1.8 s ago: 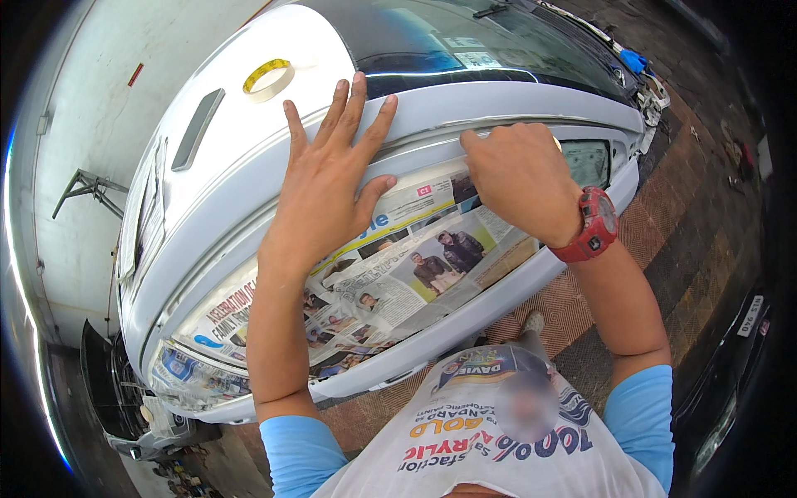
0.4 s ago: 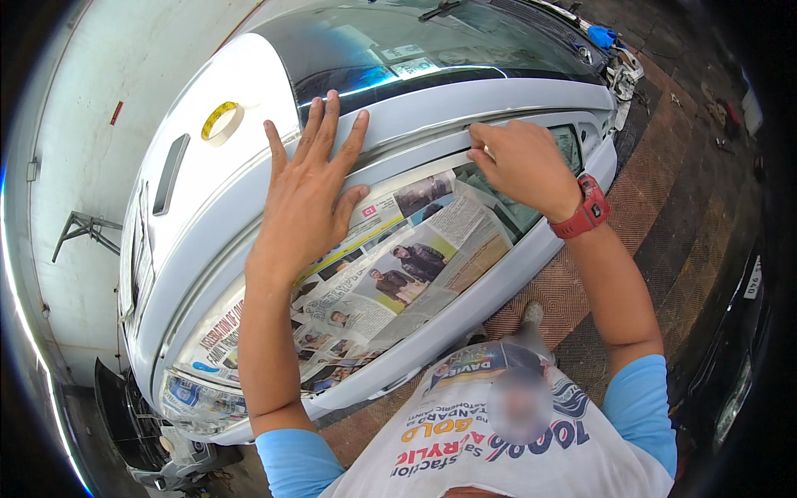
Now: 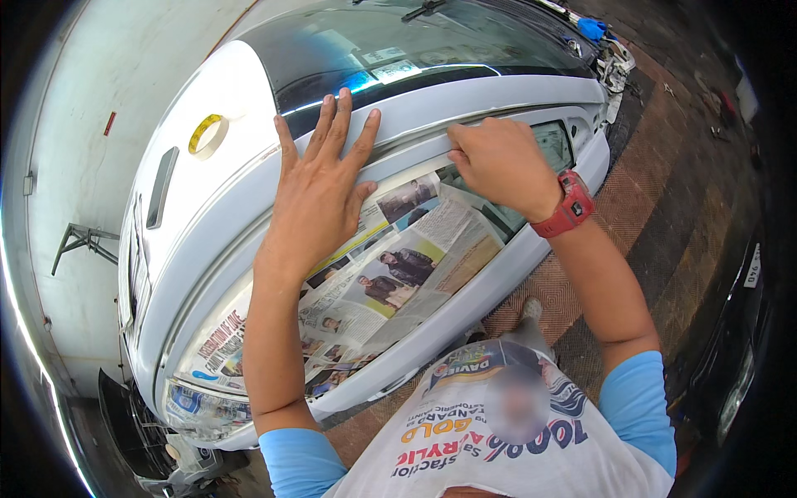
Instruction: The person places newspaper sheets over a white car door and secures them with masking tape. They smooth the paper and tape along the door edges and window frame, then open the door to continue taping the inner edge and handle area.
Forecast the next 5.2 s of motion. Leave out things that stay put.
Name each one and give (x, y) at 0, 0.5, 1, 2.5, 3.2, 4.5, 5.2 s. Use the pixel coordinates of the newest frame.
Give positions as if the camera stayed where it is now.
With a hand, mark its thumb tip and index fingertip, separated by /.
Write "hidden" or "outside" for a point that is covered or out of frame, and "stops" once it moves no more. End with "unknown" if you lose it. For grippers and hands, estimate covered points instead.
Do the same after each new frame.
masking tape roll with yellow core: hidden hidden hidden (566, 229) (503, 352) (366, 428) (620, 439)
text-only newspaper sheet: (132, 261) (132, 261) (132, 261) (132, 261) (129, 254) (100, 318) (552, 422)
left hand: (368, 181)/(382, 113) (396, 166)/(423, 104) (434, 154)/(451, 91) (151, 325)/(125, 319) (122, 303)/(122, 297) (144, 382)/(119, 370) (504, 431)/(512, 418)
right hand: (458, 152)/(465, 151) (455, 153)/(460, 147) (456, 159)/(460, 155) (565, 215)/(564, 224) (509, 340)/(508, 344) (343, 432)/(364, 408) (590, 447)/(599, 436)

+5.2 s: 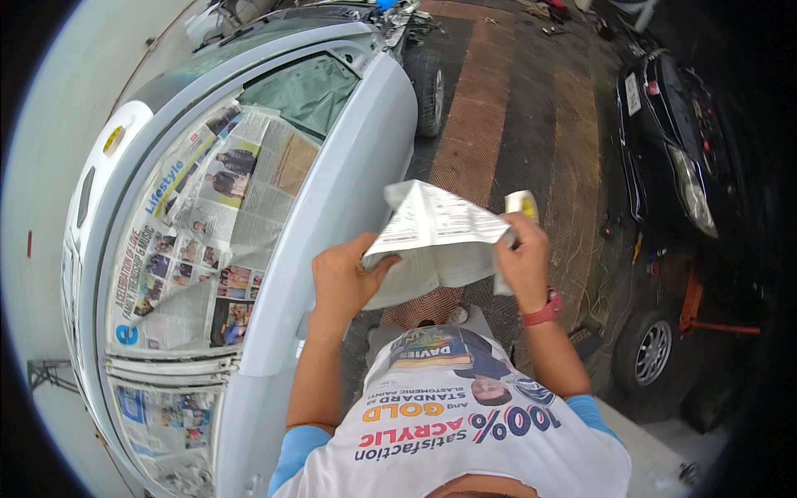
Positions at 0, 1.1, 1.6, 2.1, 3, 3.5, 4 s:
masking tape roll with yellow core: (522, 208) (436, 86) (457, 120) (483, 118) (479, 105) (485, 120) hidden
text-only newspaper sheet: (433, 237) (409, 150) (444, 175) (483, 143) (504, 127) (477, 123) (476, 111)
left hand: (388, 266)/(379, 242) (375, 118)/(370, 108) (449, 121)/(442, 124) (460, 145)/(442, 140) (469, 121)/(462, 125) (453, 87)/(447, 103) (458, 62)/(446, 77)
right hand: (498, 237)/(496, 220) (440, 101)/(426, 78) (464, 118)/(442, 112) (486, 115)/(484, 117) (488, 118)/(474, 117) (488, 120)/(467, 115) (469, 114)/(454, 121)

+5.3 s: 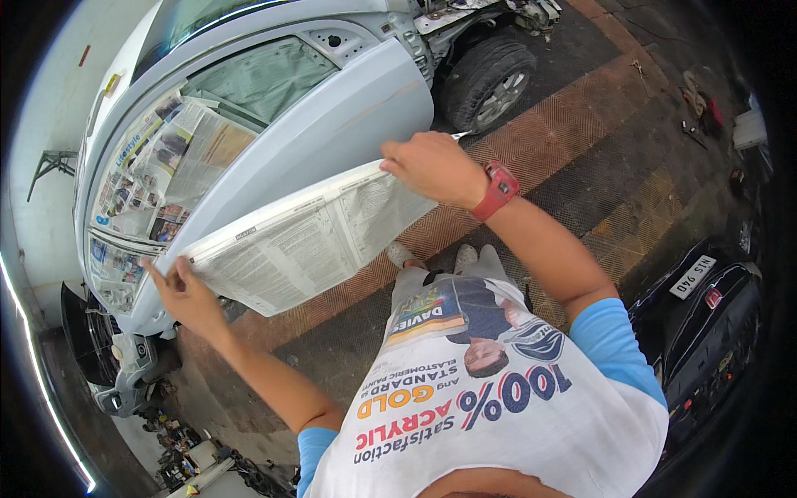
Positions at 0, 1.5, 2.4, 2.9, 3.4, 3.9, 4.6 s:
masking tape roll with yellow core: (458, 137) (397, 126) (380, 146) (399, 144) (392, 132) (422, 129) (487, 118)
text-only newspaper sheet: (305, 239) (317, 254) (360, 240) (381, 225) (430, 234) (428, 222) (393, 218)
left hand: (182, 252)/(151, 249) (302, 231)/(295, 229) (359, 208)/(346, 204) (355, 226)/(349, 232) (365, 217)/(366, 205) (364, 227)/(355, 203) (330, 231)/(327, 232)
right hand: (383, 166)/(395, 159) (374, 159)/(379, 148) (374, 198)/(369, 186) (377, 191)/(373, 181) (364, 211)/(364, 175) (407, 179)/(408, 174) (457, 162)/(455, 140)

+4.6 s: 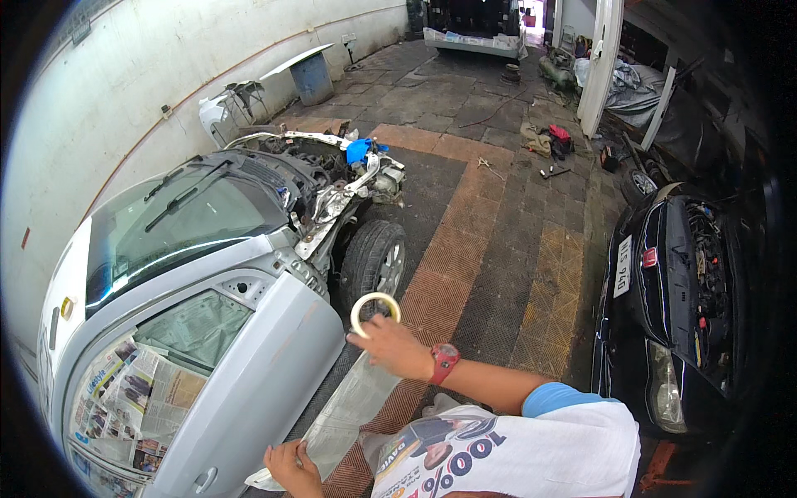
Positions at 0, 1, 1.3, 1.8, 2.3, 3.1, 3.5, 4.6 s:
masking tape roll with yellow core: (375, 315) (158, 274) (154, 281) (180, 286) (183, 275) (165, 282) (170, 282) (202, 280)
text-only newspaper sheet: (342, 417) (137, 363) (132, 359) (157, 371) (169, 370) stops
left hand: (299, 443)/(298, 444) (101, 391)/(91, 387) (194, 390)/(186, 377) (236, 386)/(220, 370) (221, 404)/(204, 393) (226, 407)/(209, 396) (242, 385)/(225, 370) (131, 410)/(140, 395)
right hand: (369, 357)/(360, 342) (163, 302)/(153, 299) (157, 309)/(146, 304) (190, 316)/(177, 312) (192, 304)/(180, 302) (170, 310)/(158, 308) (175, 314)/(162, 313) (206, 309)/(200, 306)

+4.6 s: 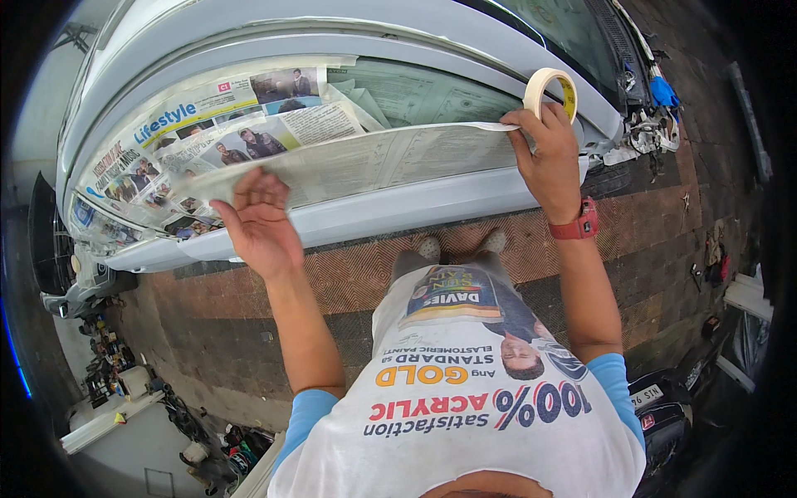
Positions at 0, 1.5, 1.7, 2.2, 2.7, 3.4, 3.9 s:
masking tape roll with yellow core: (550, 97) (549, 76) stops
text-only newspaper sheet: (361, 164) (376, 136) (374, 137) (372, 135) (373, 132) (360, 132) (353, 129)
left hand: (222, 202)/(253, 167) (303, 67)/(298, 60) (306, 65)/(292, 58) (313, 63)/(298, 60) (317, 60)/(302, 60) (270, 69)/(242, 70) (248, 67)/(234, 73)
right hand: (511, 129)/(510, 120) (479, 100)/(496, 90) (481, 97)/(496, 93) (487, 89)/(500, 93) stops

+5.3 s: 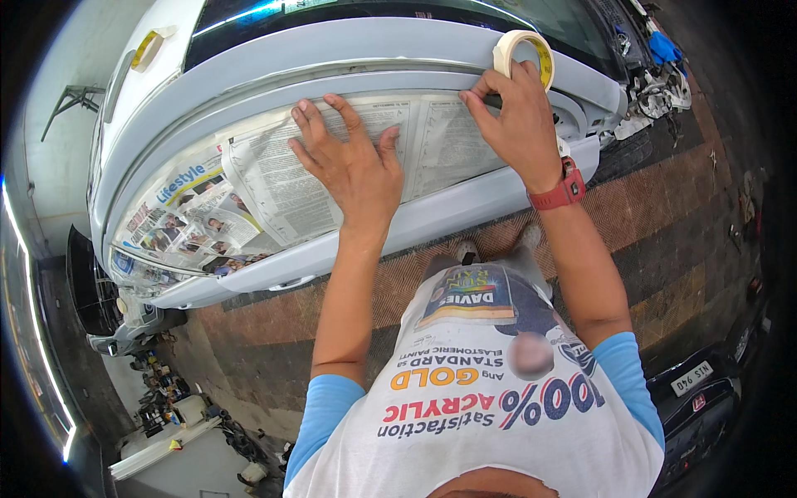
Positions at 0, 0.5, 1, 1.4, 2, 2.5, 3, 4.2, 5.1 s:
masking tape roll with yellow core: (524, 61) (524, 60) (525, 72) (525, 60) (523, 59) (522, 59) (520, 57) (562, 84) (560, 84)
text-only newspaper sheet: (361, 156) (353, 160) (375, 156) (374, 153) (382, 148) (392, 153) (385, 156) (419, 159) (411, 150)
left hand: (394, 128)/(332, 94) (424, 139)/(402, 92) (326, 99)/(239, 67) (336, 96)/(271, 57) (374, 91)/(306, 39) (405, 90)/(360, 28) (432, 91)/(408, 27) unknown
right hand: (465, 96)/(484, 98) (467, 96)/(482, 98) (468, 116)/(486, 117) (467, 98)/(483, 100) (465, 99)/(480, 99) (463, 95)/(480, 97) (460, 95)/(477, 96) (504, 101)/(517, 103) (505, 100)/(518, 102)

